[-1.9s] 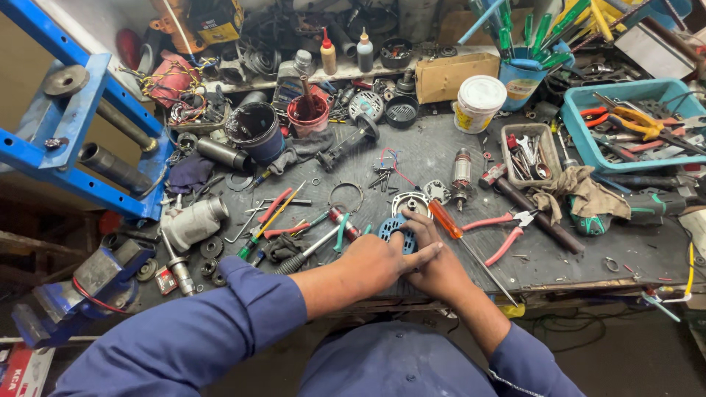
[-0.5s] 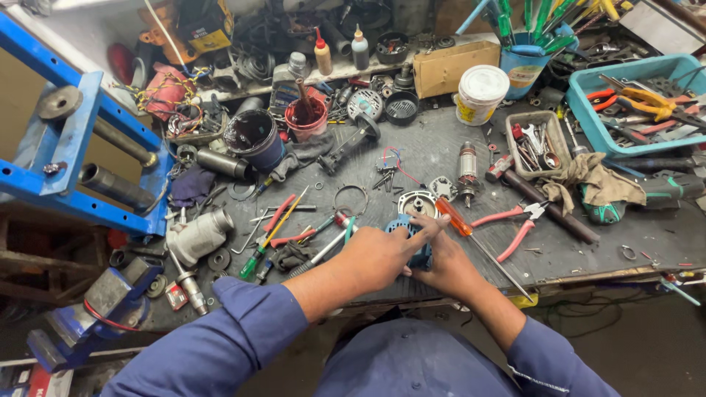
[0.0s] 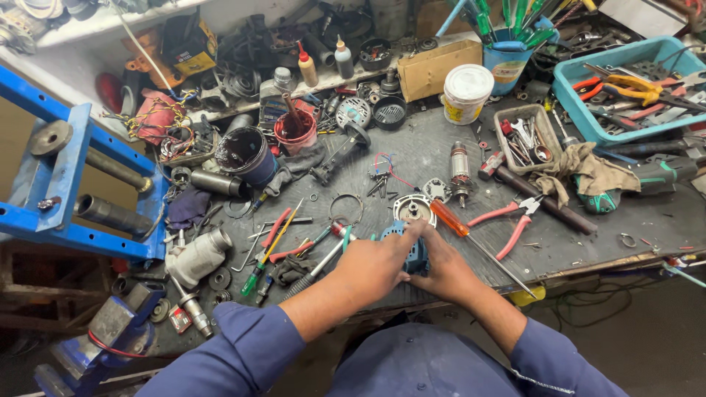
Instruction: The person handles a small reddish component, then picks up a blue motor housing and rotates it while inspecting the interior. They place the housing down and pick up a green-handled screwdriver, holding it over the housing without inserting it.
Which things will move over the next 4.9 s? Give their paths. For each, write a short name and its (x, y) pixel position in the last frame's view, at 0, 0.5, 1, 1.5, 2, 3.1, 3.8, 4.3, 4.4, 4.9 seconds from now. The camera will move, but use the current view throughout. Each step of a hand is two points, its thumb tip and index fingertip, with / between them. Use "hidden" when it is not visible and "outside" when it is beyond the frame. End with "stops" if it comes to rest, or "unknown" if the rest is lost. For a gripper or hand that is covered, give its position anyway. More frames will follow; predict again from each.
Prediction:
left hand: (405, 280)/(416, 217) (401, 277)/(409, 215) (392, 284)/(420, 214) (394, 280)/(398, 212) (415, 271)/(399, 227) (395, 283)/(393, 251) (392, 284)/(387, 243) (399, 288)/(400, 250) (399, 285)/(404, 249) (407, 288)/(425, 248)
right hand: (403, 278)/(410, 221) (396, 278)/(410, 218) (396, 279)/(405, 217) (396, 280)/(401, 223) (401, 281)/(401, 225) (397, 282)/(404, 228) (401, 284)/(403, 228) (401, 283)/(411, 227) (401, 284)/(416, 229) (413, 283)/(419, 239)

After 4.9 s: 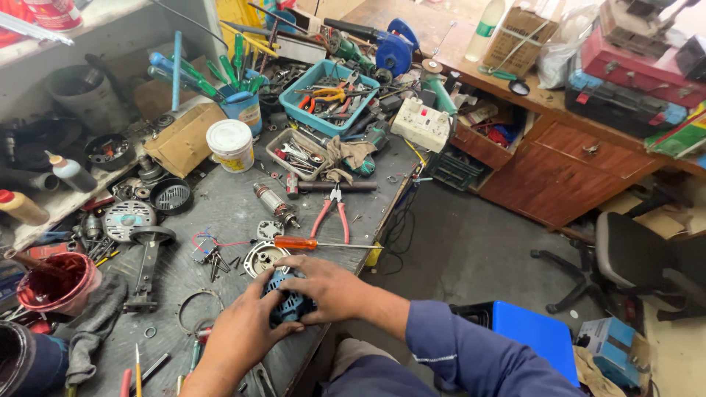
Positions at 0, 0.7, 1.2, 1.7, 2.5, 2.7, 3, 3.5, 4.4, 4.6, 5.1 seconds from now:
blue motor housing: (286, 298) (283, 295) (288, 294) (281, 295) (281, 292) (281, 291) (279, 290) (275, 298) (325, 342) (332, 366) (343, 372)
left hand: (297, 333)/(284, 289) (303, 321)/(264, 278) (305, 311)/(266, 270) (304, 310)/(248, 289) (299, 305)/(254, 285) (299, 309)/(253, 285) (295, 311)/(270, 279) (278, 324)/(228, 297) (366, 382)/(258, 386) outside outside
right hand: (299, 324)/(276, 285) (302, 322)/(283, 295) (307, 321)/(288, 288) (290, 323)/(274, 287) (297, 317)/(292, 284) (292, 317)/(288, 284) (289, 316)/(272, 286) (283, 331)/(270, 286) (339, 293)/(299, 304) unknown

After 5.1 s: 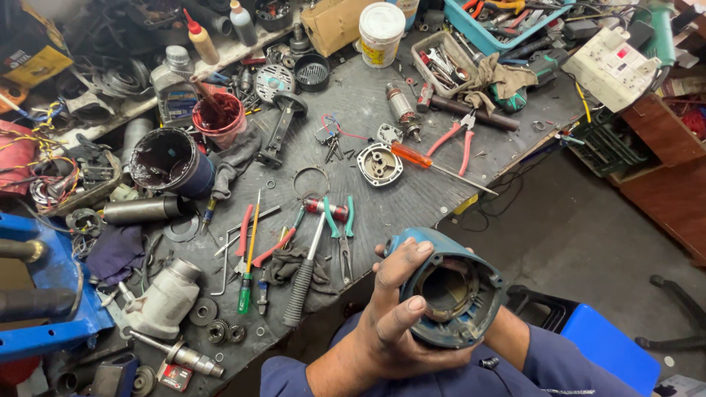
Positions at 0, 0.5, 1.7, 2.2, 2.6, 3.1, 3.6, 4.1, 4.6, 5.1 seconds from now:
blue motor housing: (443, 289) (436, 289) (404, 250) (387, 210) (369, 226) (381, 246) (390, 250) (386, 240) stops
left hand: (471, 347)/(421, 303) (463, 346)/(408, 305) (433, 296)/(381, 248) (405, 246)/(372, 209) (351, 245)/(353, 242) (368, 274)/(376, 258) (388, 296)/(397, 277) (385, 279)/(389, 272) (383, 288)/(387, 278) (384, 291)/(387, 281)

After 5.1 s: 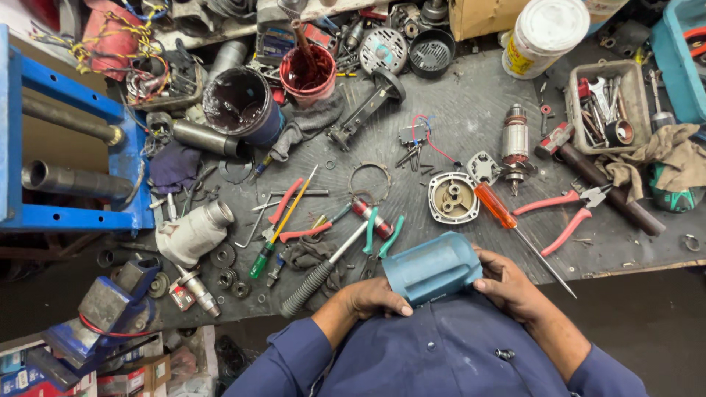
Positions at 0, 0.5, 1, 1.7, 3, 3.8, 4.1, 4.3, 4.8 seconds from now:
blue motor housing: (431, 269) (436, 272) (435, 268) (434, 266) (438, 283) (435, 272) (432, 269) (435, 270) (437, 275)
left hand: (406, 312)/(414, 301) (410, 303)/(411, 303) (406, 295)/(413, 292) (404, 280)/(409, 282) (420, 288)/(415, 307) (405, 300)/(429, 288) (401, 296)/(419, 292) (407, 282)/(415, 291) (414, 282)/(413, 296)
right hand: (474, 283)/(454, 251) (472, 295)/(462, 266) (471, 287)/(461, 259) (478, 272)/(463, 260) (480, 305)/(472, 273) (471, 299)/(457, 263) (474, 289)/(458, 262) (480, 280)/(462, 271) (481, 288)/(465, 275)

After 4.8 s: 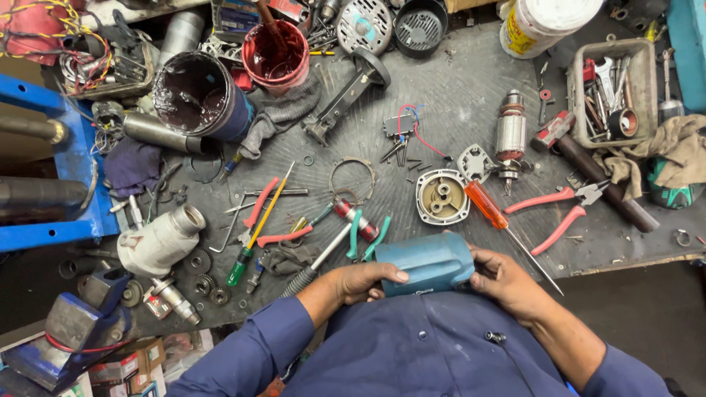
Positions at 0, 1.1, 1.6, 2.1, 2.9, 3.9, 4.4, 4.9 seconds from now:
blue motor housing: (425, 265) (429, 265) (429, 262) (434, 270) (437, 241) (434, 265) (430, 265) (459, 258)
left hand: (401, 274)/(401, 286) (404, 286)/(412, 286) (404, 279)/(412, 281) (407, 293)/(391, 288) (409, 273)/(435, 266) (388, 273)/(388, 243) (414, 315)/(428, 296) (442, 281)/(438, 266)
right hand: (469, 278)/(453, 262) (471, 287)/(456, 264) (469, 275)/(455, 257) (473, 300)/(464, 276) (472, 252)/(465, 205) (438, 311)/(454, 278) (438, 310)/(438, 292) (448, 291)/(457, 261)

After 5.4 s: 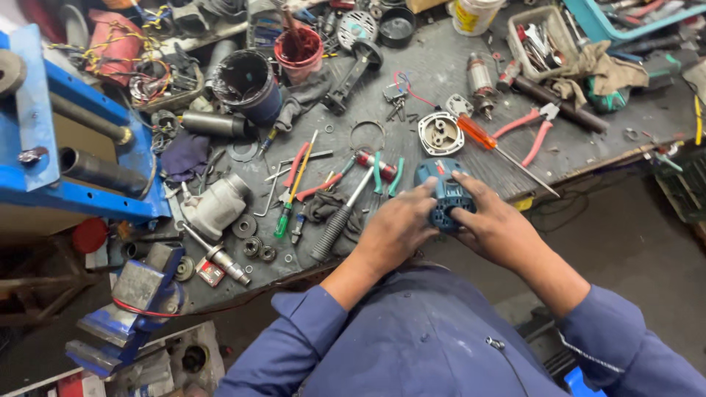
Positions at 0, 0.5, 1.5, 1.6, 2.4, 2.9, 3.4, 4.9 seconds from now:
green-handled screwdriver with yellow shaft: (296, 186) (296, 186) (368, 139) (422, 101) (464, 129) (435, 98) (455, 100) (431, 93)
left hand: (431, 231)/(428, 205) (364, 219)/(358, 205) (310, 198)/(297, 181) (381, 170)/(373, 161) (480, 117)/(478, 121) (451, 86)/(452, 109) (477, 77)/(469, 97) (447, 76)/(449, 99)
right hand: (456, 235)/(456, 215) (449, 230)/(451, 204) (452, 241)/(449, 213) (453, 242)/(449, 214) (447, 232)/(439, 206) (444, 235)/(431, 206) (443, 232)/(430, 196) (445, 234)/(431, 202)

